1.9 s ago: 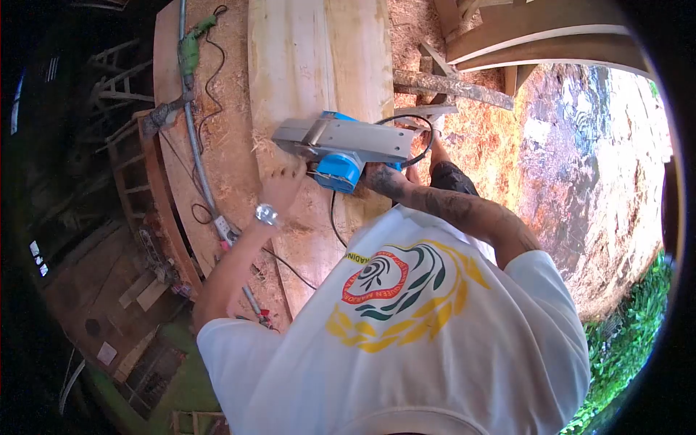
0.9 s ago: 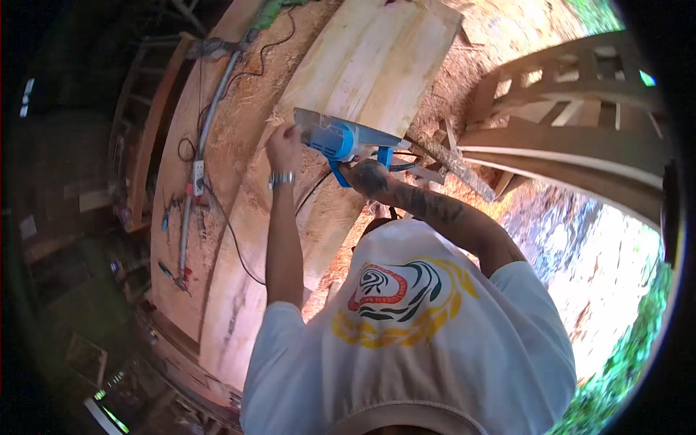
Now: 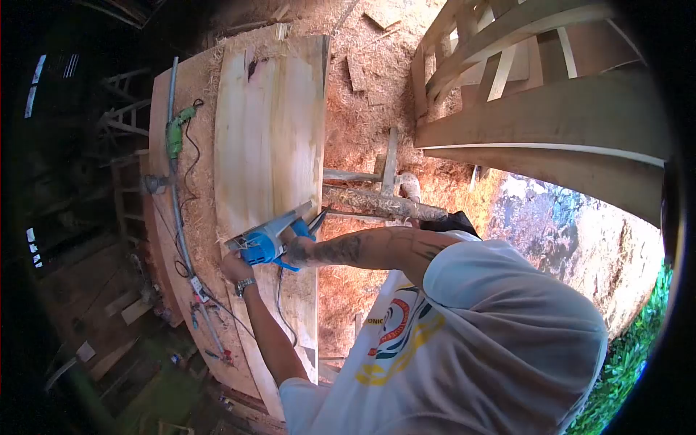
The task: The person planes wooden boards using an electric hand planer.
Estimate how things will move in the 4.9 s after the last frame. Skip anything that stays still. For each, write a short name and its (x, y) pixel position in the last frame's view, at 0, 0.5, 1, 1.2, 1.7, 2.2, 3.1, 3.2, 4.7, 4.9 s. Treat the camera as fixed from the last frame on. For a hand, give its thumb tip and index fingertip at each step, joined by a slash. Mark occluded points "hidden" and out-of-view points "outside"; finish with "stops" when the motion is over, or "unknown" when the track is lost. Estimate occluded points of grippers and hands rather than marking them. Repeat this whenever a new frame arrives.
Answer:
blue and grey electric hand planer: (270, 239) (272, 240) (283, 235) (290, 230) (287, 229) (275, 229) (308, 54) (310, 35) (291, 134) (290, 172)
black power cord: (283, 321) (283, 321) (283, 321) (283, 321) (283, 321) (283, 321) (275, 204) (260, 171) (263, 196) (268, 211)
left hand: (235, 255)/(236, 252) (241, 258)/(240, 256) (253, 257)/(253, 253) (258, 252)/(259, 252) (255, 258)/(251, 252) (298, 277)/(286, 277) (307, 226)/(297, 224) (306, 197)/(294, 194) (318, 155)/(312, 149) (314, 178)/(307, 171)
right hand: (292, 248)/(288, 246) (298, 255)/(295, 254) (325, 250)/(309, 247) (331, 244)/(312, 242) (331, 253)/(306, 248) (326, 250)/(295, 245) (312, 26)/(322, 27) (307, 10)/(319, 8) (286, 110)/(294, 99) (287, 152)/(293, 140)

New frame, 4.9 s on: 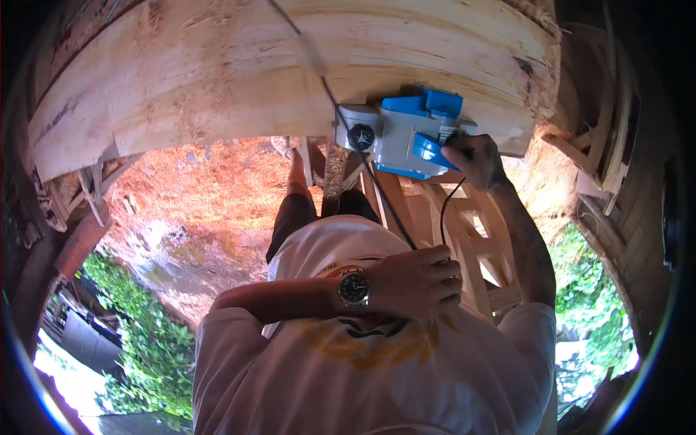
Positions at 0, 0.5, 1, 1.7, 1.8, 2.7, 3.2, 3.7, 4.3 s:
blue and grey electric hand planer: (405, 135) (235, 140) (162, 155) (158, 154) (149, 155) (63, 178) (51, 182) (43, 183) (31, 183)
black power cord: (407, 239) (253, 250) (196, 261) (109, 293) (97, 281) (25, 228) (18, 217) (21, 210) (12, 214)
left hand: (437, 300)/(445, 291) (342, 324)/(346, 319) (266, 342)/(267, 335) (186, 343)/(182, 328) (162, 335)/(159, 319) (36, 246)/(40, 239) (24, 222)/(27, 217) (28, 210)/(25, 202) (17, 215)/(14, 206)
right hand: (441, 158)/(449, 153) (256, 143)/(284, 148) (160, 154)/(191, 147) (166, 158)/(190, 159) (155, 163)/(178, 165) (63, 183)/(76, 176) (48, 190)/(57, 179) (40, 190)/(45, 176) (37, 183)/(38, 172)

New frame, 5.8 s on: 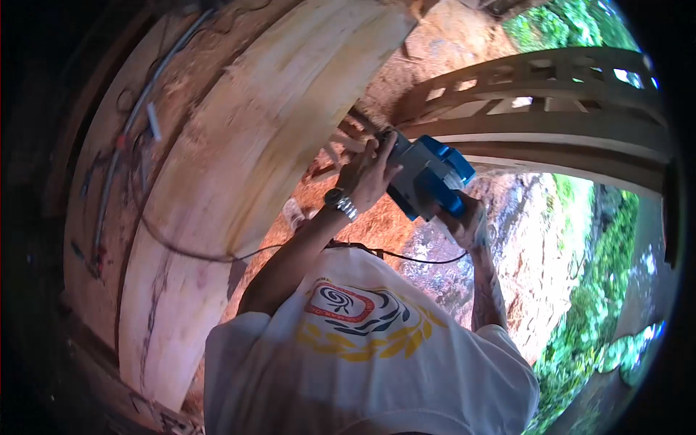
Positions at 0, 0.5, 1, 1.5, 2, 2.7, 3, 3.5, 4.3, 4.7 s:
blue and grey electric hand planer: (425, 177) (428, 116) (423, 41) (434, 16) (423, 9) (419, 14) (417, 17) (411, 20) (399, 36) (392, 48)
black power cord: (261, 250) (286, 182) (371, 68) (369, 89) (407, 76) (414, 63) (412, 64) (419, 66) (424, 78) (427, 88)
left hand: (391, 168)/(383, 135) (394, 113)/(380, 98) (382, 119)/(372, 104) (364, 97)/(359, 85) (439, 81)/(442, 74) (451, 63)/(449, 56) (451, 65)/(448, 58) (456, 66)/(452, 60) (458, 74)/(456, 71) (460, 87)/(459, 85)
right hand: (437, 210)/(445, 206) (455, 139)/(457, 128) (449, 47)/(440, 40) (456, 16)/(459, 18) (449, 3)/(441, 2) (445, 3)/(432, 1) (444, 6)/(431, 4) (440, 10)/(425, 7) (428, 20)/(411, 17) (422, 30)/(405, 27)

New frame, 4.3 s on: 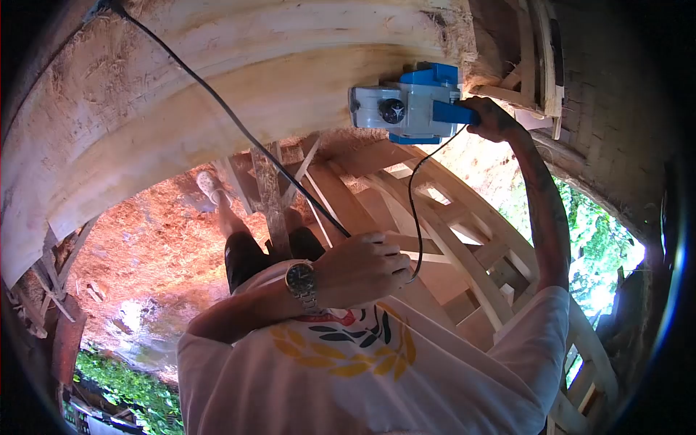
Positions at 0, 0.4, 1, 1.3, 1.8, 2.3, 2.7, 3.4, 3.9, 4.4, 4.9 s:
blue and grey electric hand planer: (413, 105) (383, 113) (314, 128) (265, 141) (179, 172) (121, 204) (102, 210) (70, 226) (55, 234) (44, 241) (26, 275)
black power cord: (344, 231) (331, 249) (279, 283) (244, 300) (139, 373) (84, 379) (66, 381) hidden hidden hidden (60, 354)
left hand: (394, 283)/(397, 275) (370, 305)/(374, 299) (307, 347)/(306, 343) (265, 370)/(259, 366) outside outside outside unknown
right hand: (471, 129)/(456, 103) (447, 135)/(431, 107) (379, 147)/(362, 119) (329, 155)/(313, 130) (217, 189)/(208, 163) (148, 222)/(140, 206) (130, 234)/(132, 218) (90, 249)/(89, 235) (72, 253)/(70, 242) (56, 253)/(54, 240) (33, 278)/(30, 269)

